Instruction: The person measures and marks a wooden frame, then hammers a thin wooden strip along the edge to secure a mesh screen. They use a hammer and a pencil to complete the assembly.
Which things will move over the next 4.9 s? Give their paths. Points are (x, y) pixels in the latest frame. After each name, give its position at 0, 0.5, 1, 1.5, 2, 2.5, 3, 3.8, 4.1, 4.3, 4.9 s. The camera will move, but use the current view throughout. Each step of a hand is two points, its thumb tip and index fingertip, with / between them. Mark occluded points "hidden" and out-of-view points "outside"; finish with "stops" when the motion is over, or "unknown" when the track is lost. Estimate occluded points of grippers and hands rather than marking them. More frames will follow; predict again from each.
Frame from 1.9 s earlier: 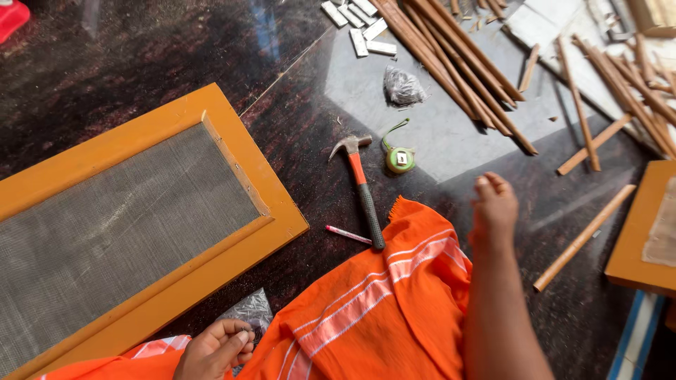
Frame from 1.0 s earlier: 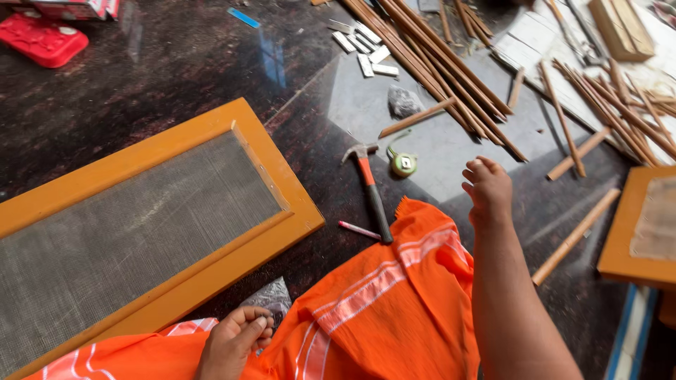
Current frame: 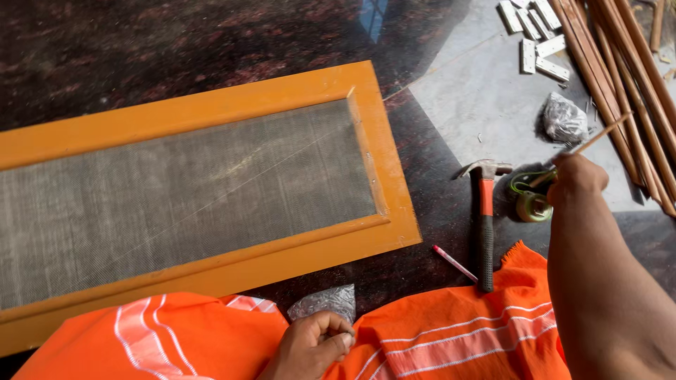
short wooden beading strip: (581, 148) (553, 150) (521, 152) (535, 171) (423, 163) (343, 157) (340, 158) stops
green tape measure: (533, 206) (481, 193) (434, 181) (458, 224) (452, 228) stops
left hand: (346, 340)/(347, 338) (344, 339)/(348, 336) (340, 339)/(342, 336) (344, 341)/(346, 340) (344, 341)/(347, 341) (344, 340)/(347, 339) (343, 344)/(345, 343) (341, 344)/(343, 342) (340, 345)/(342, 344) (339, 344)/(340, 343) (315, 259)/(322, 257)
right hand: (556, 156)/(566, 161) (497, 160)/(490, 152) (509, 166)/(511, 162) (529, 167)/(538, 154) (506, 176)/(514, 161) (355, 166)/(367, 148) (351, 175)/(366, 148) (350, 176)/(362, 147) (349, 177)/(358, 151) (352, 176)/(359, 154) (447, 184)/(449, 187)

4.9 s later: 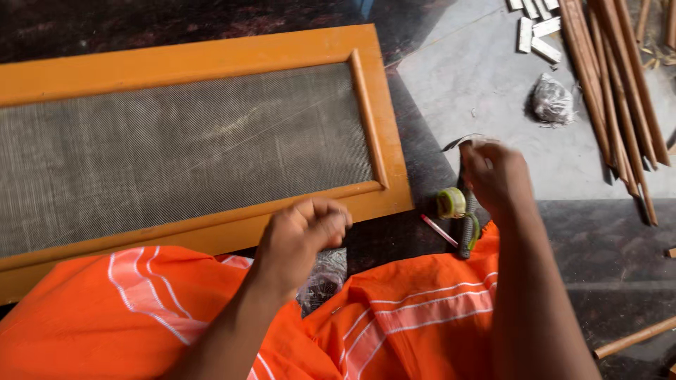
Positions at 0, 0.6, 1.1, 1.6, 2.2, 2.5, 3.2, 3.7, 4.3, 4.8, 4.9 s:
claw hammer with orange and black handle: (470, 203) (503, 176) (518, 138) (435, 112) (414, 85) (406, 96) (402, 106) stops
short wooden beading strip: (369, 119) (384, 122) (383, 122) (381, 119) (381, 117) (380, 116) stops
left hand: (341, 218)/(346, 218) (372, 59)/(369, 60) (369, 66)/(366, 63) (368, 67)/(365, 69) (367, 66)/(363, 66) (366, 64)/(364, 63) (376, 79)/(360, 49) (375, 79)/(361, 49) (378, 93)/(360, 52) stops
right hand: (463, 157)/(463, 161) (496, 215)/(495, 211) (501, 174)/(497, 167) (430, 149)/(421, 154) (413, 121)/(416, 99) (408, 132)/(412, 117) (386, 152)/(409, 138) (385, 152)/(406, 139) (384, 146)/(398, 139) stops

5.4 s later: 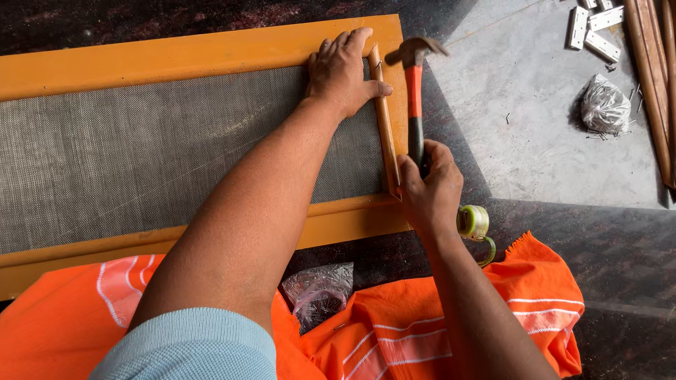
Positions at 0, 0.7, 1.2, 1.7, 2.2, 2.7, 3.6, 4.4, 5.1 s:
claw hammer with orange and black handle: (415, 117) (423, 116) (409, 111) (432, 101) (465, 103) (418, 134) (425, 273) (383, 250) (413, 229)
short wooden beading strip: (386, 122) (384, 122) (384, 123) (384, 122) (387, 120) (398, 153) stops
left hand: (388, 93)/(364, 28) (387, 92)/(367, 47) (388, 88)/(369, 40) (387, 89)/(366, 39) (384, 89)/(358, 25) (328, 132)/(338, 111) (396, 272)/(417, 261) (388, 281)/(391, 275) (400, 296)/(402, 294)
right hand: (403, 153)/(415, 147) (415, 152)/(420, 148) (410, 150)/(426, 114) (425, 154)/(450, 108) (435, 163)/(461, 118) (423, 179)/(434, 136) (399, 331)/(444, 317) (398, 303)/(414, 290) (409, 290)/(417, 279)

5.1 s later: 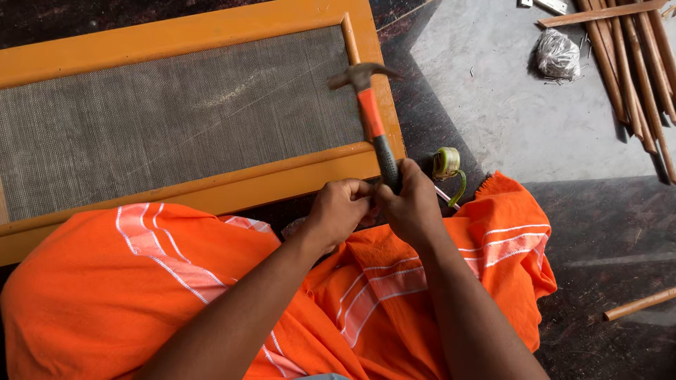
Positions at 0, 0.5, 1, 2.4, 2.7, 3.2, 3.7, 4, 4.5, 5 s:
claw hammer with orange and black handle: (377, 135) (405, 120) (416, 113) (400, 144) (401, 152) (387, 182) (413, 172) (398, 176) (393, 150) (393, 156)
short wooden beading strip: (354, 61) (354, 61) (356, 76) (351, 75) (349, 74) (348, 75) (348, 76) (346, 73) (348, 80) (351, 80)
left hand: (374, 197)/(377, 197) (376, 171)/(376, 174) (365, 113)/(363, 111) stops
right hand: (380, 187)/(386, 178) (386, 168)/(398, 166) (397, 158)/(406, 158) (402, 192)/(407, 147) (404, 201)/(410, 156) (403, 230)/(393, 190) (410, 214)/(423, 181) (402, 216)/(410, 181) (392, 194)/(400, 153) (399, 200)/(405, 160)

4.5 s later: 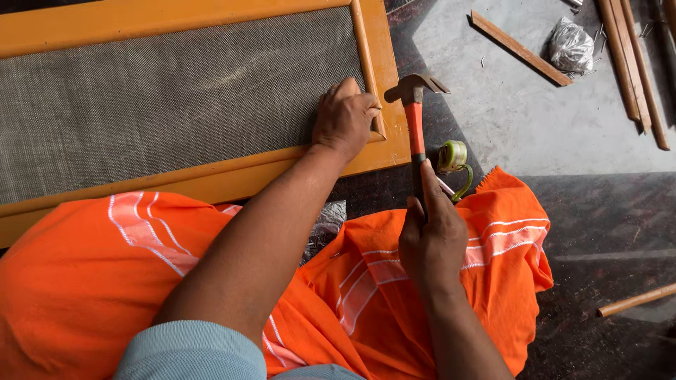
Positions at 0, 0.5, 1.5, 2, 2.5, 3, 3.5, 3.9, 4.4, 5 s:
claw hammer with orange and black handle: (417, 154) (417, 160) (437, 148) (436, 147) (461, 153) (431, 159) (405, 157) (435, 160) (436, 156) (486, 160)
short wooden beading strip: (368, 68) (370, 68) (377, 61) (371, 64) (373, 65) (373, 68) (368, 65) (380, 49) stops
left hand: (376, 108)/(374, 106) (378, 108)/(376, 105) (356, 158)/(385, 93) (354, 154)/(377, 98) (355, 155)/(378, 97) (355, 154)/(379, 93) (354, 155)/(378, 62) (359, 154)/(360, 49) (368, 144)/(343, 101) (305, 73)/(287, 66)
right hand: (413, 201)/(426, 159) (418, 207)/(428, 164) (427, 198)/(443, 160) (424, 202)/(446, 164) (429, 204)/(451, 166) (407, 210)/(420, 160) (405, 212)/(417, 168) (422, 205)/(442, 160) (421, 203)/(444, 157) (452, 183)/(450, 196)

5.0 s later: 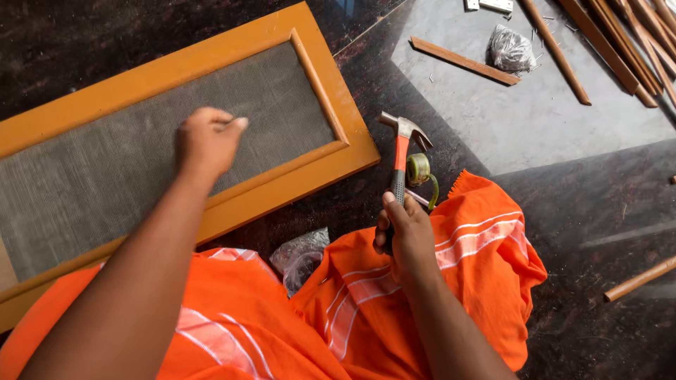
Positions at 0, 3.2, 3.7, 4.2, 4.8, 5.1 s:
claw hammer with orange and black handle: (399, 171) (277, 196) stops
pink and white pen: (418, 197) (418, 197) (418, 197) (415, 190) (411, 182) (412, 180)
left hand: (247, 125)/(233, 122) outside outside outside outside outside

